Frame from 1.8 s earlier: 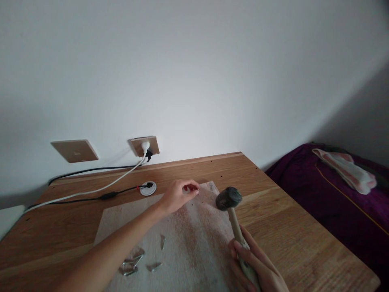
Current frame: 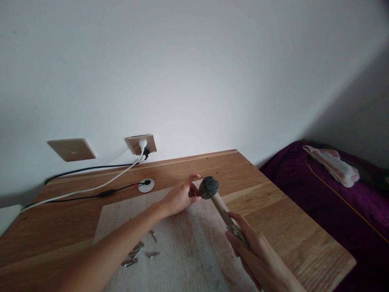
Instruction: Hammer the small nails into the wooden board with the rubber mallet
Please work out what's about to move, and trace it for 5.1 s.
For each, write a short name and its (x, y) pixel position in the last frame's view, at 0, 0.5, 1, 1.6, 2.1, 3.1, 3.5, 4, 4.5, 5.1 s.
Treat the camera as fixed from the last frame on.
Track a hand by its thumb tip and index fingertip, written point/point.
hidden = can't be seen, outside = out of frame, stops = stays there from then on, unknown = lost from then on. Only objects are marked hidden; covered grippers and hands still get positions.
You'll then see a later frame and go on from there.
small silver nail: (199, 196) hidden hidden (186, 197) stops
small silver nail: (154, 236) (154, 236) (154, 236) (154, 236) (153, 236) (187, 197) (187, 198) (189, 199) (189, 197) (188, 196)
left hand: (198, 199)/(201, 180) (195, 200)/(202, 182) (195, 200)/(203, 183) (180, 210)/(188, 203) (150, 240)/(155, 238) (185, 199)/(189, 204) (185, 199)/(188, 203) (188, 200)/(192, 204) (188, 200)/(189, 201) (186, 200)/(192, 191)
right hand: (227, 227)/(225, 215) (226, 231)/(223, 217) (227, 232)/(223, 219) (229, 233)/(223, 223) unknown

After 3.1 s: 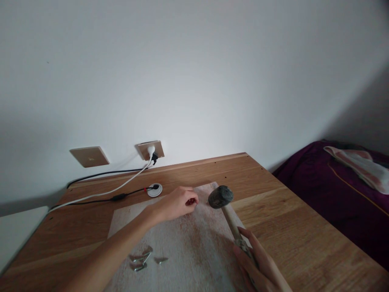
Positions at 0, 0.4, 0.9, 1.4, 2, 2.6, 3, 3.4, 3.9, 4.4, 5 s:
rubber mallet with wooden handle: (230, 221) (230, 221) (231, 221) (230, 222) (232, 219) (219, 220) (219, 220) (218, 221) (218, 220) (217, 223) (216, 225)
left hand: (192, 204)/(197, 209) (192, 204)/(196, 209) (196, 205)/(199, 210) (196, 205)/(197, 206) (194, 205)/(200, 196) stops
right hand: (240, 246)/(232, 232) (237, 243)/(232, 230) (238, 241)/(233, 230) (236, 240)/(233, 229) (237, 239)/(234, 227) (223, 241)/(221, 227) (223, 241)/(221, 227) (224, 241)/(221, 227) (223, 243)/(220, 226) (224, 246)/(222, 227) (222, 249)/(221, 231)

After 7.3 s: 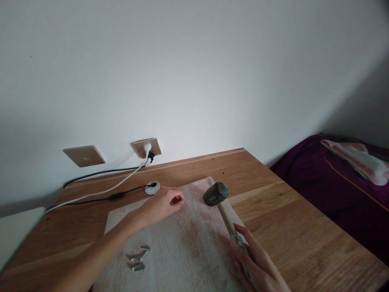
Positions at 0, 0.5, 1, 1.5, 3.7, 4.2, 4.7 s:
rubber mallet with wooden handle: (226, 218) (226, 218) (204, 220) (204, 220) hidden hidden (195, 223)
left hand: (182, 203)/(184, 208) (184, 204)/(186, 204) (179, 206)/(187, 192) (181, 206)/(187, 193) (171, 207)/(176, 209) (172, 208)/(177, 202) (169, 210)/(177, 195)
right hand: (233, 236)/(229, 227) (235, 236)/(233, 226) (211, 240)/(209, 225) (210, 240)/(205, 226) unknown

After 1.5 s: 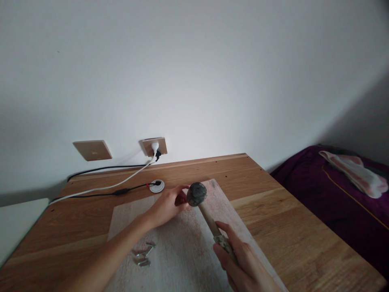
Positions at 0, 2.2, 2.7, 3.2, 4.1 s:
rubber mallet with wooden handle: (209, 220) hidden hidden (200, 222) (198, 224)
left hand: (186, 205)/(192, 192) (176, 206)/(181, 208) (176, 206)/(182, 201) (173, 208)/(182, 194) (173, 209)/(182, 192)

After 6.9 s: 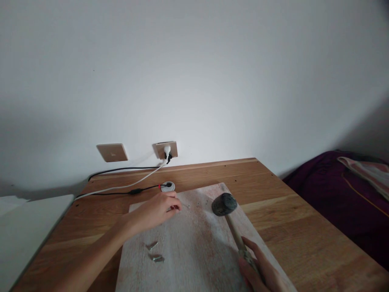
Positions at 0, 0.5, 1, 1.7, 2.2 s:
rubber mallet with wooden handle: hidden hidden (213, 226) (199, 227) (199, 228)
left hand: (177, 209)/(180, 216) (180, 209)/(185, 214) (178, 211)/(182, 201) (176, 212)/(183, 199) (175, 211)/(183, 198)

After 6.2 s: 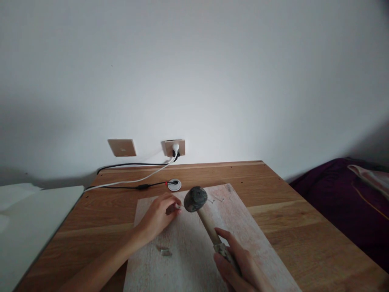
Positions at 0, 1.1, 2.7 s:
rubber mallet with wooden handle: hidden (198, 229) (208, 229)
left hand: (178, 209)/(181, 209) (171, 211)/(181, 197) (177, 212)/(182, 200)

